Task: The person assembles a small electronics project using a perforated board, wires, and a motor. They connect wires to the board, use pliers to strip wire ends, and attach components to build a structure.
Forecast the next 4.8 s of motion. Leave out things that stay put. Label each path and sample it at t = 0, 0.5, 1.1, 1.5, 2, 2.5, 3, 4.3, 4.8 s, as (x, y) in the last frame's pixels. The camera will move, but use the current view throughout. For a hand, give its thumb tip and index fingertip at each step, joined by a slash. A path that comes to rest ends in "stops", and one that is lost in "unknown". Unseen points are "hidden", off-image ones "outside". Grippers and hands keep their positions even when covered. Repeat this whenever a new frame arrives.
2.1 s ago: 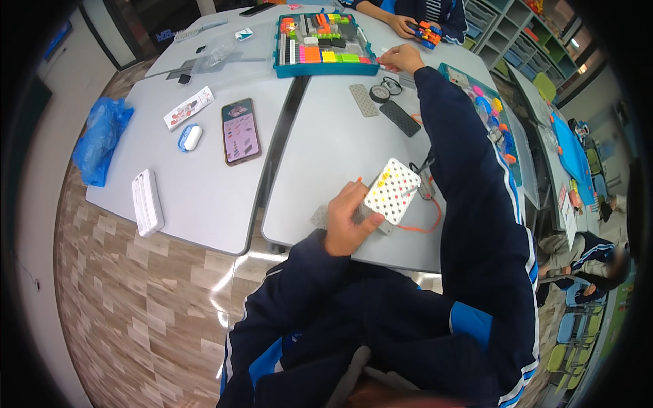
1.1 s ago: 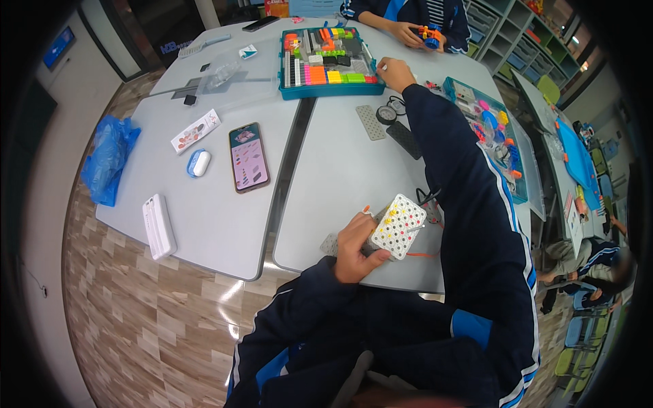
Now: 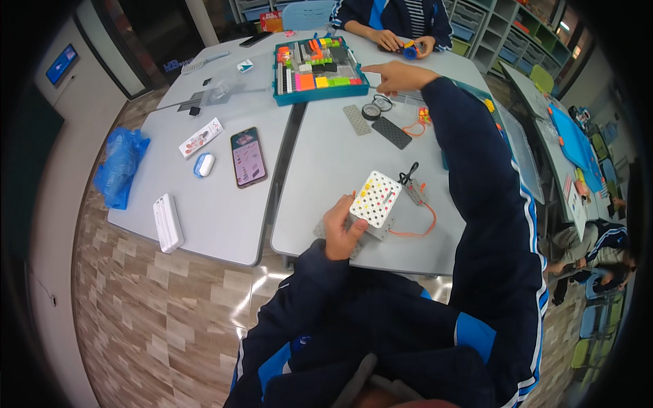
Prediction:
white perforated plate: (375, 199) (389, 187) (390, 187) (374, 181) (361, 162) (366, 168) (366, 168) (389, 161) (385, 171)
gray frame with two uprights: (371, 226) (387, 216) (390, 214) (377, 208) (364, 194) (364, 200) (364, 200) (341, 122) (337, 128)
blue-handled pliers: hidden hidden hidden hidden (394, 93) (394, 93) (397, 94) (447, 164) (421, 199)
thin metal axle: (387, 198) (403, 182) (403, 181) (387, 176) (369, 159) (376, 166) (376, 166) (408, 177) (398, 187)
small yellow pin: (368, 187) (381, 175) (381, 176) (369, 168) (359, 148) (362, 153) (362, 153) (397, 156) (392, 172)
small yellow pin: (363, 194) (378, 182) (378, 183) (363, 173) (352, 151) (356, 158) (356, 158) (391, 162) (386, 178)
left hand: (365, 219)/(363, 209) (380, 209)/(380, 193) (382, 212)/(380, 197) (359, 203)/(360, 187) (351, 183)/(338, 162) (351, 196)/(339, 182) (353, 199)/(343, 185) (368, 160)/(377, 151) (371, 163)/(362, 173)
right hand: (380, 89)/(364, 71) (433, 186)/(427, 172) (418, 181)/(421, 162) (419, 176)/(421, 158) (430, 158)/(423, 147) (384, 82)/(391, 77) (385, 88)/(395, 82) (459, 168)/(440, 161) (438, 197)/(439, 202)

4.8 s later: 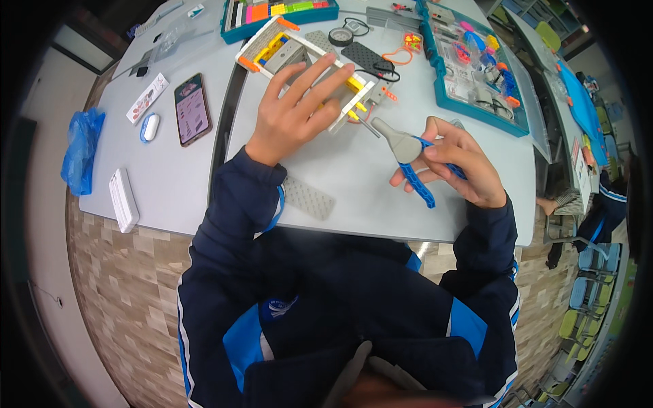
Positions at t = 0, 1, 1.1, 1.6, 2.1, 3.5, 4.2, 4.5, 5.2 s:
white perforated plate: (352, 106) (354, 112) (355, 113) (357, 130) (387, 184) (310, 106) (310, 117) (315, 116) (349, 127)
gray frame with two uprights: (281, 54) (277, 55) (277, 54) (280, 55) (337, 78) (326, 153) (330, 161) (334, 161) (346, 165)
blue-handled pliers: (404, 146) (390, 144) (389, 145) (391, 167) (404, 220) (436, 41) (432, 46) (436, 45) (446, 40)
gray motor block: hidden hidden hidden (337, 101) (376, 146) hidden hidden hidden hidden
thin metal axle: (369, 128) (366, 135) (365, 136) (366, 150) (389, 206) (318, 94) (318, 110) (324, 109) (364, 124)
small yellow pin: (361, 107) (360, 114) (360, 115) (363, 133) (392, 185) (418, 37) (415, 45) (417, 44) (421, 31)
small yellow pin: (353, 115) (353, 123) (353, 124) (355, 142) (382, 195) (291, 93) (292, 104) (296, 103) (331, 112)
left hand: (334, 96)/(321, 110) (335, 102)/(325, 112) (335, 103)/(325, 112) (333, 105)/(322, 123) (353, 146)/(351, 156) (336, 127)/(304, 108) (339, 134)/(307, 110) (344, 136)/(311, 106) (322, 82)/(327, 53)
right hand: (430, 144)/(430, 150) (411, 138)/(410, 146) (408, 136)/(404, 147) (403, 160)/(390, 197) (409, 223)/(390, 242) (440, 44)/(443, 39) (454, 40)/(447, 30) (458, 42)/(450, 32) (460, 54)/(463, 44)

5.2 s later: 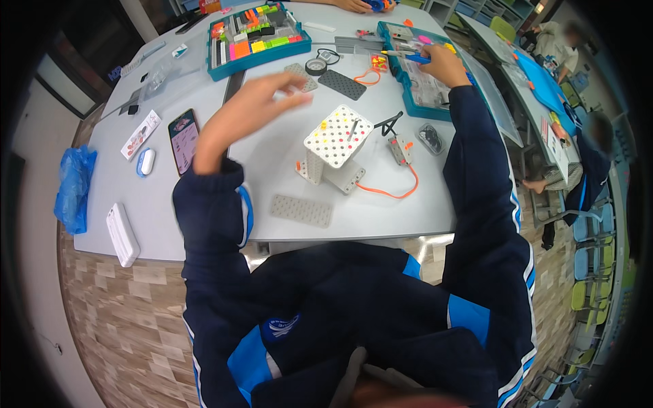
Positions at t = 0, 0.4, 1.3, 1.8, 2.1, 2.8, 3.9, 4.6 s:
white perforated plate: (339, 136) (339, 136) (339, 136) (345, 142) (351, 141) (358, 142) (362, 145) (369, 148)
blue-handled pliers: (407, 55) (391, 74) (443, 63) (369, 96) (356, 99) (398, 22) (372, 101) (381, 106)
thin metal axle: (353, 129) (353, 129) (353, 129) (361, 134) (368, 132) (374, 137) (382, 139) (391, 142)
small yellow pin: (385, 52) (362, 68) hidden hidden hidden hidden hidden hidden
small yellow pin: (323, 125) (323, 125) (323, 125) (331, 128) (337, 127) (344, 129) (340, 132) (355, 130)
left hand: (307, 106)/(308, 81) (365, 74)/(364, 68) (375, 52)/(377, 49) (319, 195)/(367, 113) (336, 187)/(372, 116) (361, 179)/(387, 127) (365, 181)/(389, 129) (365, 181)/(394, 131)
right hand: (421, 66)/(422, 57) (405, 91)/(410, 83) (447, 79)/(457, 73) (413, 91)/(405, 72) (385, 79)/(387, 71) outside (407, 56)/(423, 55) (411, 107)/(434, 77)

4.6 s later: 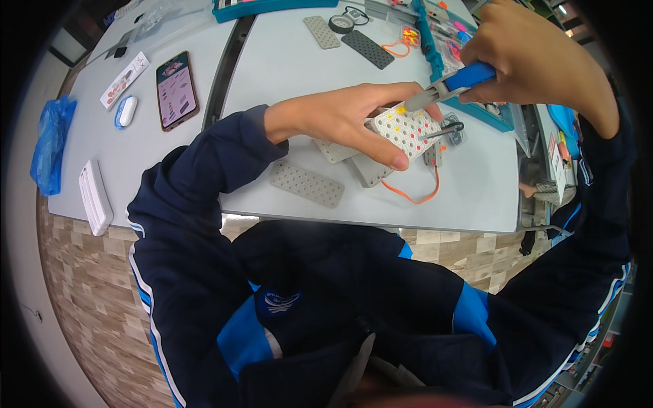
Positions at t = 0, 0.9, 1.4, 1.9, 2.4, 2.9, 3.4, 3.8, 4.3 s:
white perforated plate: (406, 133) (409, 142) (409, 144) (394, 130) (400, 133) (408, 147) (407, 138) stops
gray frame with two uprights: (361, 163) (371, 172) stops
blue-handled pliers: (437, 91) (449, 100) (465, 97) (448, 91) (429, 85) (445, 103) (474, 65) (485, 49) (433, 80)
thin metal axle: (436, 134) (440, 148) (441, 150) (418, 131) (425, 131) (432, 151) (427, 138) stops
small yellow pin: (401, 110) (410, 117) (411, 119) (376, 108) (389, 110) (401, 121) (427, 65) (440, 34) (390, 65)
left hand: (398, 171)/(433, 118) (404, 154)/(437, 120) (404, 158)/(435, 131) (393, 145)/(416, 124) (387, 144)/(421, 122) (403, 141)/(433, 121) (397, 131)/(419, 132) (404, 97)/(419, 86) (403, 59)/(397, 59)
right hand: (472, 104)/(504, 82) (491, 103)/(519, 93) (501, 56)/(513, 57) unknown

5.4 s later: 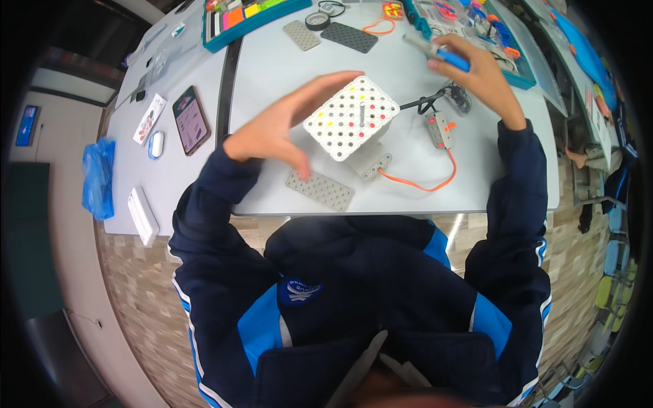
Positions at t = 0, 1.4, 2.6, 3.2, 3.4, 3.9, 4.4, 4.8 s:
white perforated plate: (351, 117) (372, 116) (451, 74) (332, 184) (307, 166) (336, 172) (329, 182) (284, 164)
gray frame with two uprights: (363, 158) (375, 138) (306, 106) (311, 113) stops
blue-handled pliers: (428, 48) hidden (375, 83) stops
gray motor block: hidden hidden (440, 111) (362, 196) (337, 181) (374, 164) (371, 177) (398, 158)
thin metal axle: (362, 114) (411, 81) hidden (337, 145) (304, 132) (315, 161) (309, 175) (282, 163)
left hand: (306, 180)/(358, 69) (409, 155)/(358, 87) (323, 99)/(278, 58) (341, 213)/(332, 138) (294, 191)/(314, 137) (352, 216)/(338, 127) (352, 187)/(344, 139) (301, 170)/(295, 116)
right hand: (430, 66)/(438, 50) (363, 143)/(376, 108) (478, 84)/(456, 70) (356, 193)/(352, 172) (379, 168)/(383, 129) (357, 188)/(361, 136) (347, 203)/(351, 149) (374, 180)/(385, 135)

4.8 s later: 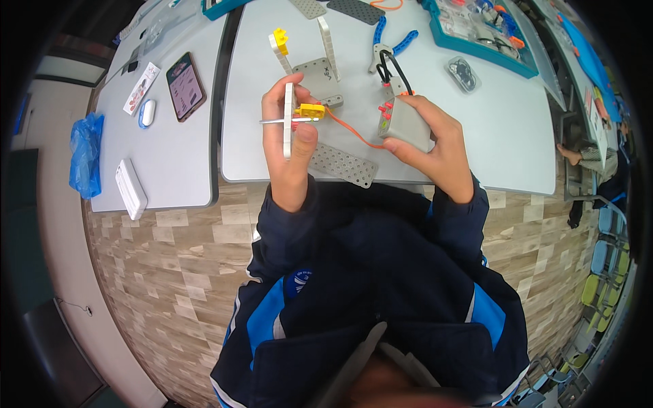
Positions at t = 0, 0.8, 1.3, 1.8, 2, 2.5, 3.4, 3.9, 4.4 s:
white perforated plate: (289, 120) (326, 118) (346, 118) (299, 113) (294, 116) (284, 120) (284, 121) (279, 122) (263, 126)
gray motor block: (405, 124) hidden hidden (393, 105) stops
thin metal axle: (286, 121) (322, 118) (341, 117) (450, 46) (443, 17) (468, 15) hidden hidden hidden
left hand: (310, 124)/(301, 76) (390, 149)/(381, 96) (370, 115)/(342, 76) (266, 103)/(292, 68) (250, 110)/(294, 69) (243, 114)/(283, 76) (245, 116)/(280, 78) (240, 119)/(272, 81) (230, 125)/(252, 83)
right hand: (379, 146)/(392, 101) (358, 147)/(359, 121) (371, 117)/(365, 109) (464, 58)/(452, 61) (462, 25)/(450, 28) (481, 12)/(475, 12) outside/(443, 2) outside (478, 15)/(474, 10)

